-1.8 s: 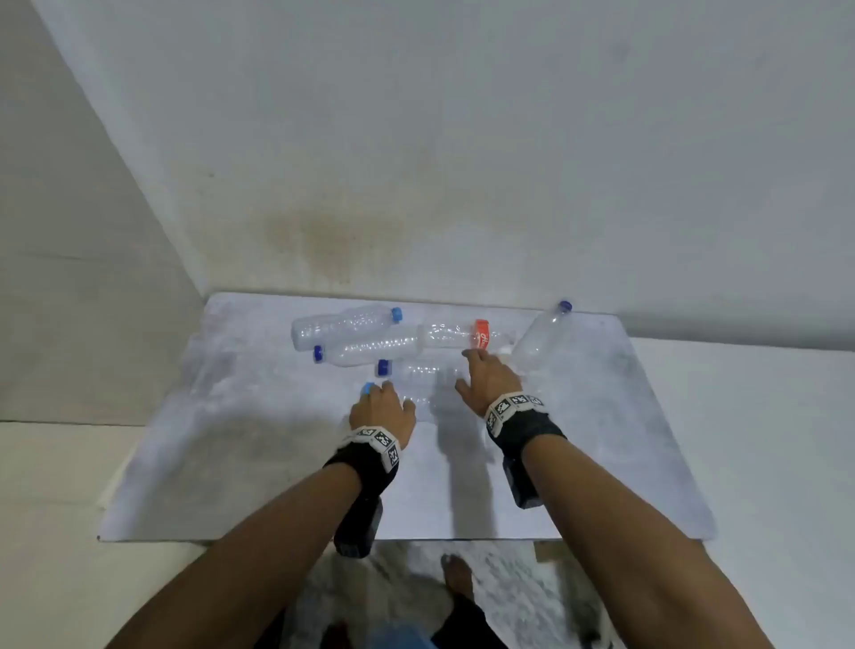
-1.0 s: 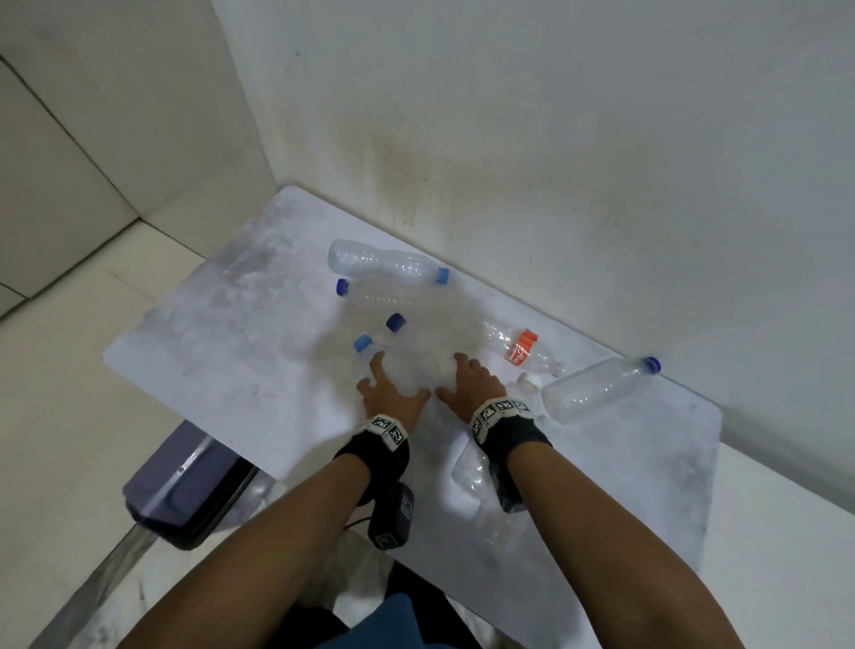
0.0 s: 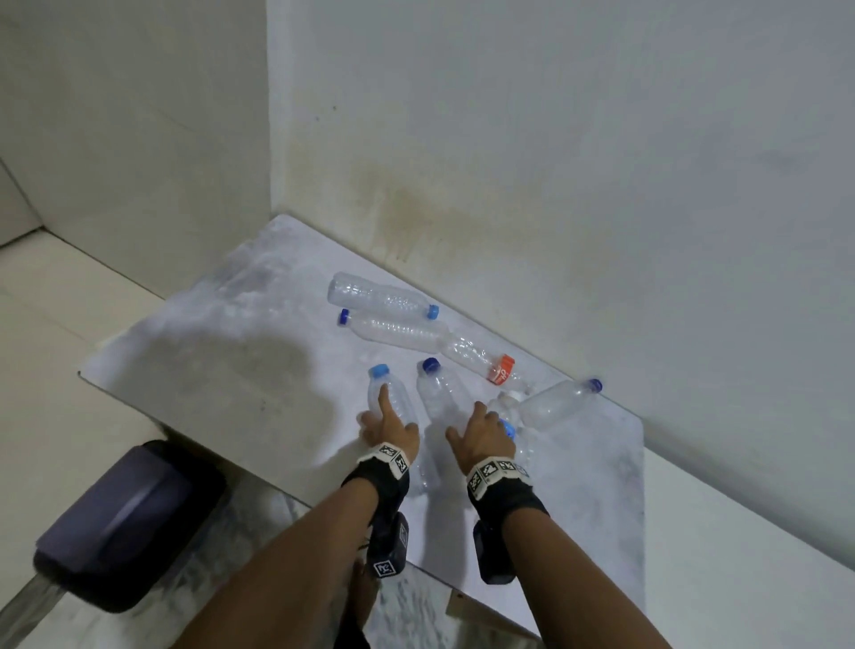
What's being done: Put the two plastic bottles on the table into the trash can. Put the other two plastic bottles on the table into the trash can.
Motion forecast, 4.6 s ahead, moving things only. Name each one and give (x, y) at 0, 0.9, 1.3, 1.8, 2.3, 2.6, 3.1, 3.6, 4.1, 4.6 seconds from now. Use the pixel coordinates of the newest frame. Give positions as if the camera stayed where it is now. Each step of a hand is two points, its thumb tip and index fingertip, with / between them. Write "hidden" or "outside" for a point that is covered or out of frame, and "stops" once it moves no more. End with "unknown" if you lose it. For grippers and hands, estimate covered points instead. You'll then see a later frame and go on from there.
clear bottle with light blue cap: (399, 420) (289, 430) (16, 530) (32, 561) (103, 563) (128, 546) hidden hidden hidden hidden
clear bottle with dark blue cap: (446, 404) (352, 387) (150, 436) (133, 503) (164, 509) hidden hidden hidden hidden hidden
left hand: (409, 426)/(385, 383) (311, 439)/(282, 393) (46, 518)/outside (60, 570)/(18, 570) (116, 552)/(102, 574) (138, 543)/(115, 562) (67, 540)/(54, 539) (102, 420)/(96, 394) (376, 380)/(375, 359) (514, 449)/(491, 419)
right hand: (449, 426)/(477, 409) (351, 414)/(381, 389) (145, 477)/(186, 437) (128, 530)/(166, 508) (150, 516)/(188, 505) (157, 523)/(182, 490) (118, 509)/(132, 488) (165, 408)/(182, 379) (458, 409)/(478, 398) (523, 471)/(550, 472)

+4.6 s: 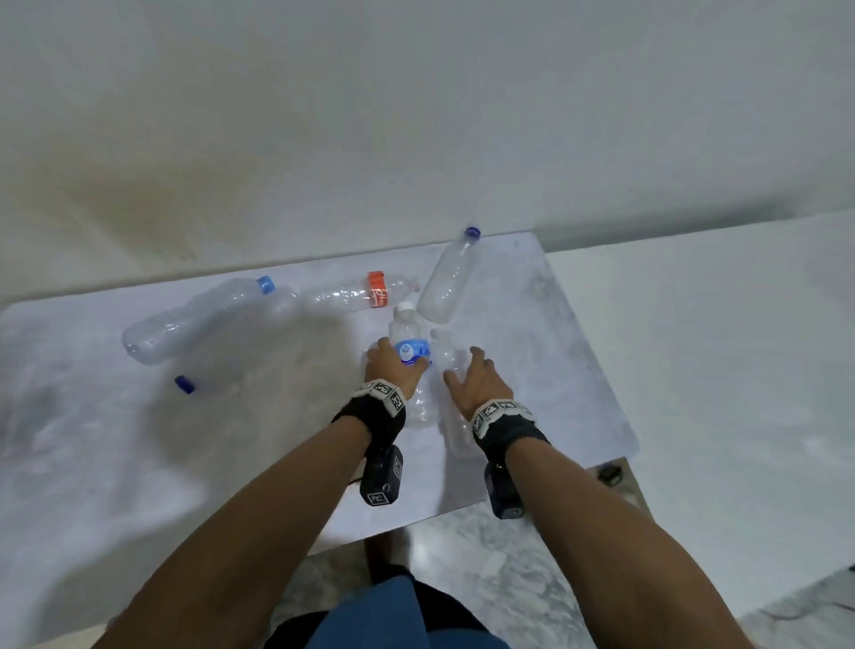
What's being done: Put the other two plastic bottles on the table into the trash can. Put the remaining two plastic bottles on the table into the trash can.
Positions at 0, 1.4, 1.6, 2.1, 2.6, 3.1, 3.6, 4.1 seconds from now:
clear bottle with blue label: (413, 361) outside outside outside hidden hidden hidden hidden
clear bottle with white cap: (454, 388) outside outside (221, 623) hidden hidden hidden hidden
left hand: (427, 360)/(392, 346) outside outside outside outside outside outside (325, 332)/(313, 314)
right hand: (448, 370)/(473, 349) outside outside outside/(195, 635) outside outside (108, 499)/(112, 453) (408, 303)/(420, 279)

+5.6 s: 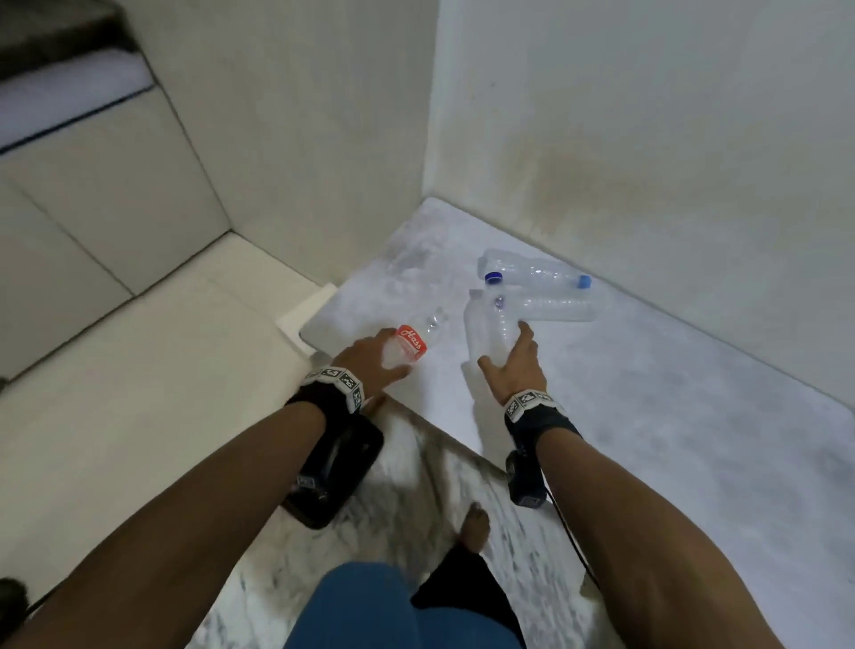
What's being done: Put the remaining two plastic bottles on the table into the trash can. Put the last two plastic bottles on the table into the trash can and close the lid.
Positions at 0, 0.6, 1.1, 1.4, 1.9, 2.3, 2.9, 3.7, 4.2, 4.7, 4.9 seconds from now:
clear bottle with red label: (407, 345) (245, 481) (302, 508) (321, 487) (326, 485) (323, 483) hidden hidden hidden hidden hidden
smooth clear bottle with dark blue cap: (498, 335) (353, 458) (354, 493) hidden hidden hidden hidden hidden hidden hidden hidden
left hand: (415, 368)/(396, 329) (257, 503)/(237, 493) (311, 522)/(288, 517) (329, 499)/(309, 496) (337, 488)/(325, 495) (336, 476)/(320, 481) (329, 491)/(323, 485) (336, 342)/(329, 331) (508, 276)/(507, 264) (528, 277)/(540, 249) (518, 283)/(523, 250)
right hand: (482, 358)/(521, 324) (332, 478)/(344, 435) (326, 479)/(333, 473) (332, 458)/(355, 443) (341, 449)/(349, 442) (326, 456)/(338, 442) (345, 461)/(342, 450) (374, 335)/(379, 317) (571, 308)/(573, 282) (592, 325)/(582, 292) (593, 332)/(584, 298)

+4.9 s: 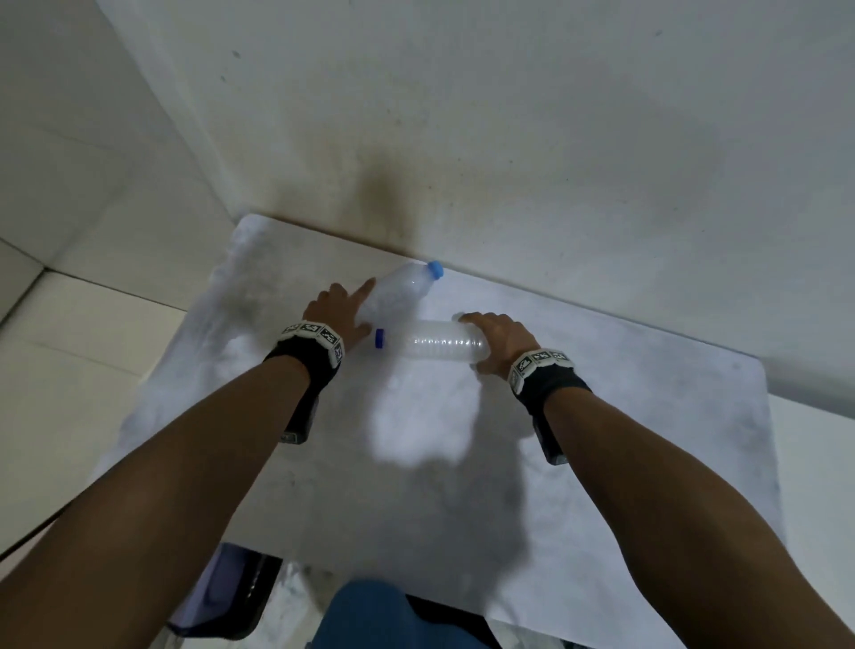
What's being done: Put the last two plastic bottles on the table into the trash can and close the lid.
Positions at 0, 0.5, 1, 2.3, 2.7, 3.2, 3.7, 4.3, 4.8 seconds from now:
ribbed clear bottle with light blue cap: (397, 294) (76, 494) outside hidden hidden hidden hidden hidden hidden
ribbed clear bottle with dark blue cap: (434, 340) (233, 452) (146, 607) hidden hidden hidden hidden hidden hidden
purple-gray trash can swing lid: (211, 587) (211, 587) (211, 587) (211, 587) (211, 587) (190, 549) stops
left hand: (373, 324)/(369, 277) (103, 534)/(58, 500) outside (247, 604)/(224, 599) (219, 616)/(214, 599) (192, 610)/(177, 589) (201, 600)/(174, 573) (209, 595)/(182, 569) (202, 593)/(179, 571)
right hand: (477, 363)/(459, 318) (279, 490)/(269, 419) (172, 642)/(181, 573) (258, 558)/(248, 546) (259, 574)/(238, 547) (248, 580)/(236, 566) (228, 542)/(202, 533) (226, 539)/(204, 532) (262, 589)/(234, 573)

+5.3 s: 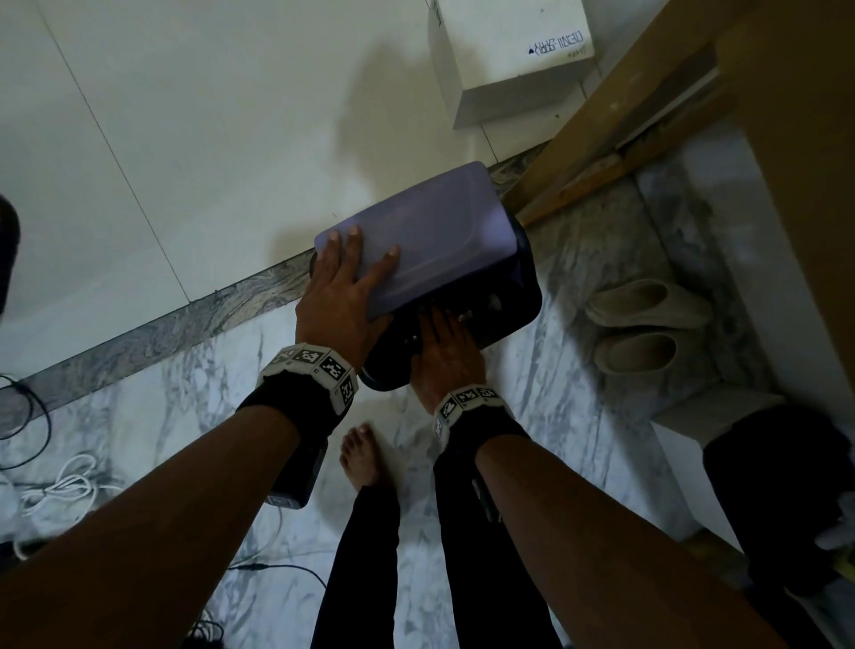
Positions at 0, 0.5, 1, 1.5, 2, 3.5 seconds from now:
purple-gray trash can swing lid: (418, 238) (424, 243) (436, 287) (428, 263) (426, 279) (430, 297)
left hand: (400, 308)/(388, 250) (396, 314)/(395, 251) (409, 330)/(406, 273) (401, 329)/(405, 273) (397, 334)/(405, 275) (401, 341)/(405, 278)
right hand: (415, 356)/(420, 328) (407, 366)/(415, 343) (407, 385)/(406, 371) (406, 397)/(409, 369) (469, 310)/(460, 270) (458, 293)/(434, 259)

